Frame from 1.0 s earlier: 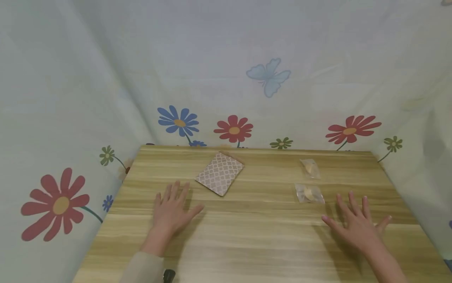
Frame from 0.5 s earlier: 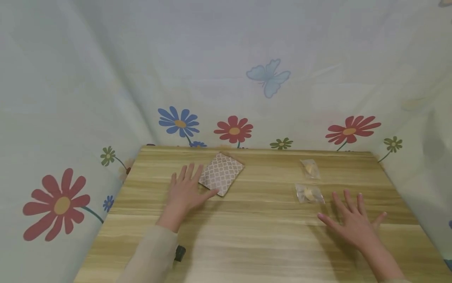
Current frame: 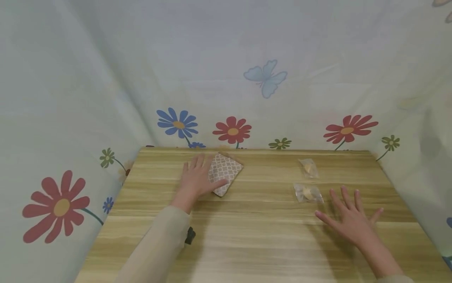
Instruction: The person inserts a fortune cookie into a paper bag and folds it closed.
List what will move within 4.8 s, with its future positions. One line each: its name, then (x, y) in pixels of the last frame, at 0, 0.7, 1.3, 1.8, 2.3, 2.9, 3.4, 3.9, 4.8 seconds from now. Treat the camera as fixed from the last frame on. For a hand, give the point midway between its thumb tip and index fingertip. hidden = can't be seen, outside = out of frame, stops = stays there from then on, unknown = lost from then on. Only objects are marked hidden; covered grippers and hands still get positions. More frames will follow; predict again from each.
patterned brown paper bag: (223, 173) (225, 171) (227, 172) (232, 184) (229, 193) (231, 190) (233, 193) (229, 194) (229, 196)
left hand: (215, 167) (223, 167) (223, 172) (227, 184) (224, 193) (230, 188) (231, 190) (224, 192) (225, 192)
right hand: (318, 200) (314, 200) (310, 200) (307, 200) (303, 199) (299, 199) (298, 197) (299, 190) (301, 184)

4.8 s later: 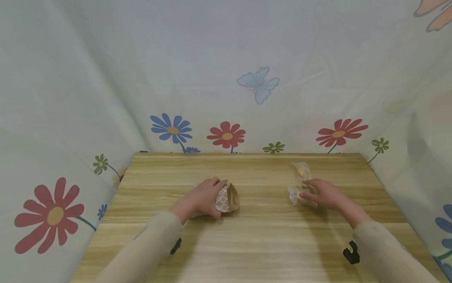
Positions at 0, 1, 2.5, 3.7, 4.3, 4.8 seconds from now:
patterned brown paper bag: (224, 200) (228, 196) (232, 195) (236, 198) stops
wrapped fortune cookie: (299, 197) (299, 198) (287, 200) (250, 191) stops
left hand: (220, 196) (225, 193) (230, 191) (234, 193) stops
right hand: (294, 187) (293, 194) (287, 198) (252, 187) stops

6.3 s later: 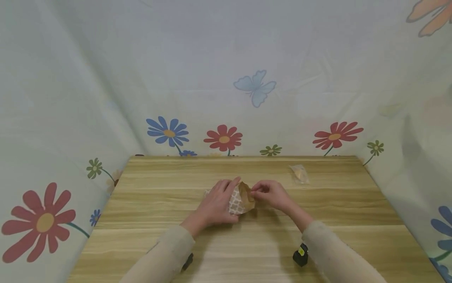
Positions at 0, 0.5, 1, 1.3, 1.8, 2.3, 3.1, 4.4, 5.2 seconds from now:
wrapped fortune cookie: (299, 174) (299, 174) (299, 174) (299, 174) (299, 174) (298, 175) (297, 174) (290, 175) (261, 189)
right hand: (246, 192) (249, 190) (270, 183) (293, 168) (298, 166) (298, 167) (293, 170) (289, 171) (262, 184)

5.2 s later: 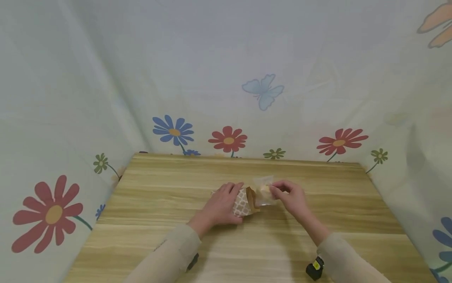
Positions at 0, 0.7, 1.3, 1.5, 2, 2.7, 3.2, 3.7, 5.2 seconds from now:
patterned brown paper bag: (242, 204) (242, 205) (243, 206) (243, 206) (245, 206) (247, 206) (248, 203) (249, 202) (252, 215)
wrapped fortune cookie: (266, 191) (261, 202) (260, 206) (259, 205) (255, 201) hidden hidden hidden hidden
left hand: (238, 198) (239, 199) (240, 202) (240, 202) (241, 202) (245, 202) (245, 201) (246, 198) (247, 193)
right hand: (265, 186) (261, 196) (261, 201) (259, 199) (253, 197) (251, 199) (261, 195) (258, 194) (261, 189)

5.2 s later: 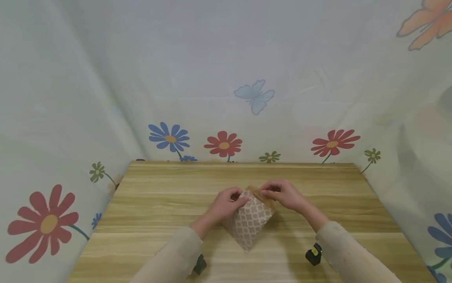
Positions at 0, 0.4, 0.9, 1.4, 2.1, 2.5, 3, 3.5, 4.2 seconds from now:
left hand: (243, 196) (240, 198) (234, 196) (233, 195) (231, 198) (231, 193) (229, 194) (231, 191) (232, 195)
right hand: (256, 191) (254, 193) (259, 199) (257, 201) (259, 199) stops

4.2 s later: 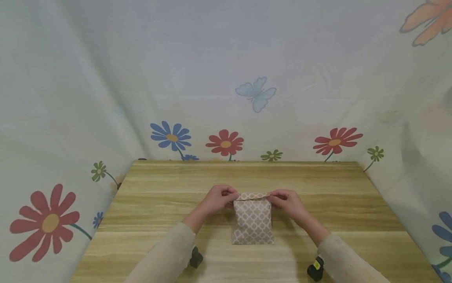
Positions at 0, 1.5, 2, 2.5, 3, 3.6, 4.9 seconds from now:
right hand: (263, 196) (250, 198) (249, 200) (253, 202) (258, 202) (260, 202) (257, 205)

